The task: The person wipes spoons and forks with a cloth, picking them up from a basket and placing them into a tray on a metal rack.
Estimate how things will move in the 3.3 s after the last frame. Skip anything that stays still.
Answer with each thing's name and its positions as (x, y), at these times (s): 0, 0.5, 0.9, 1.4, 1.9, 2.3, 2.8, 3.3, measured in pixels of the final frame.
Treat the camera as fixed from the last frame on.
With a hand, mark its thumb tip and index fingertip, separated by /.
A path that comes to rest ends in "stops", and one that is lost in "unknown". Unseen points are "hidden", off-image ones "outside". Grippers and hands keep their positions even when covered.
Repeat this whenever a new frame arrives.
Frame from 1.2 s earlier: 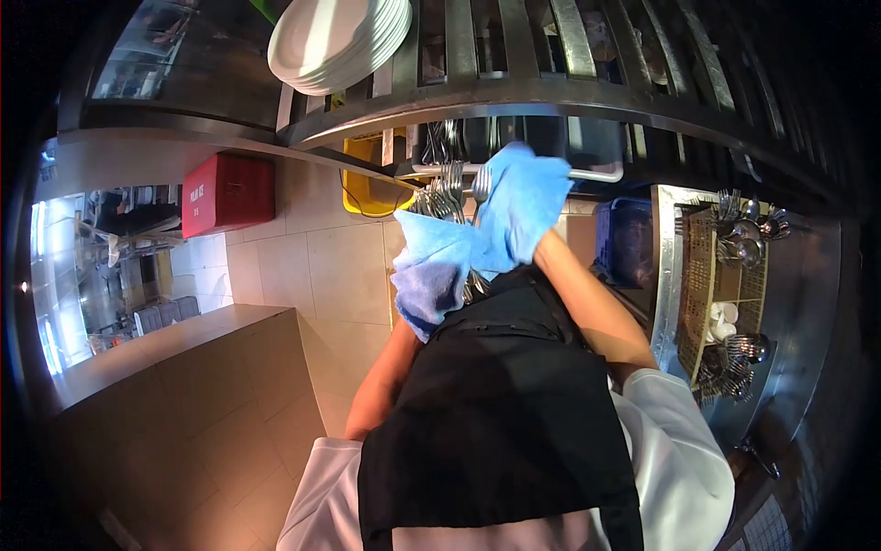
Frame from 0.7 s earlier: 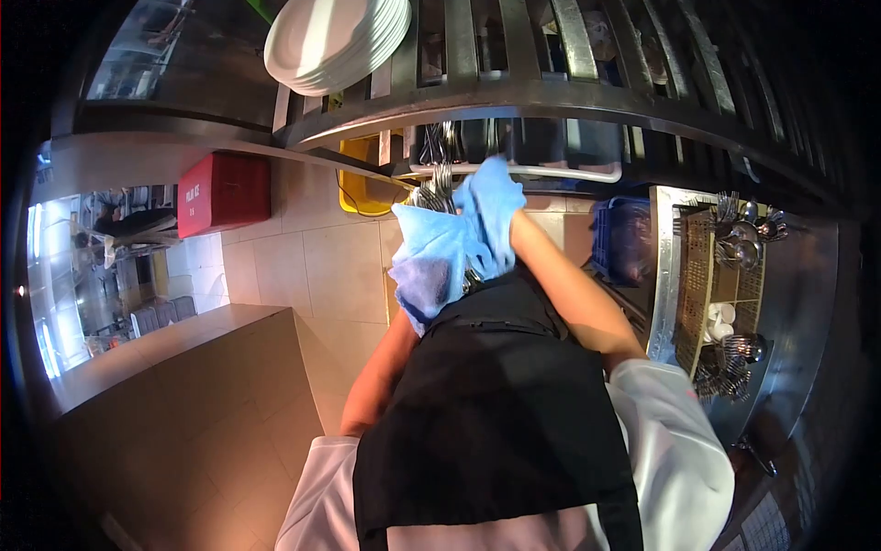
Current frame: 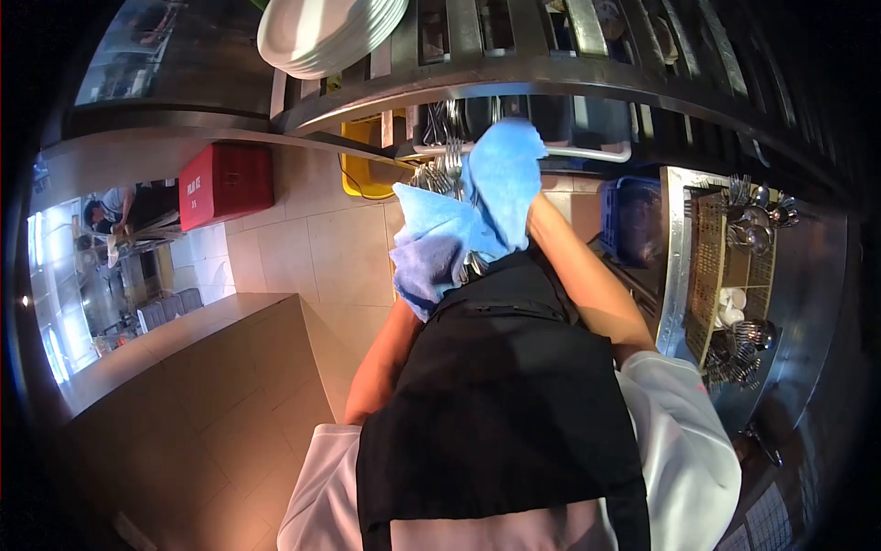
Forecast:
left hand: (454, 249)/(453, 226) (457, 251)/(456, 226) (451, 239)/(451, 219) (465, 238)/(469, 224) (458, 242)/(461, 225) (454, 249)/(456, 230) (445, 265)/(449, 245) (456, 249)/(459, 234)
right hand: (495, 150)/(506, 153) (490, 168)/(496, 173) (480, 150)/(479, 156) (483, 157)/(489, 159) (490, 157)/(498, 162) (475, 155)/(485, 166) (473, 156)/(476, 167) (468, 185)/(471, 182)

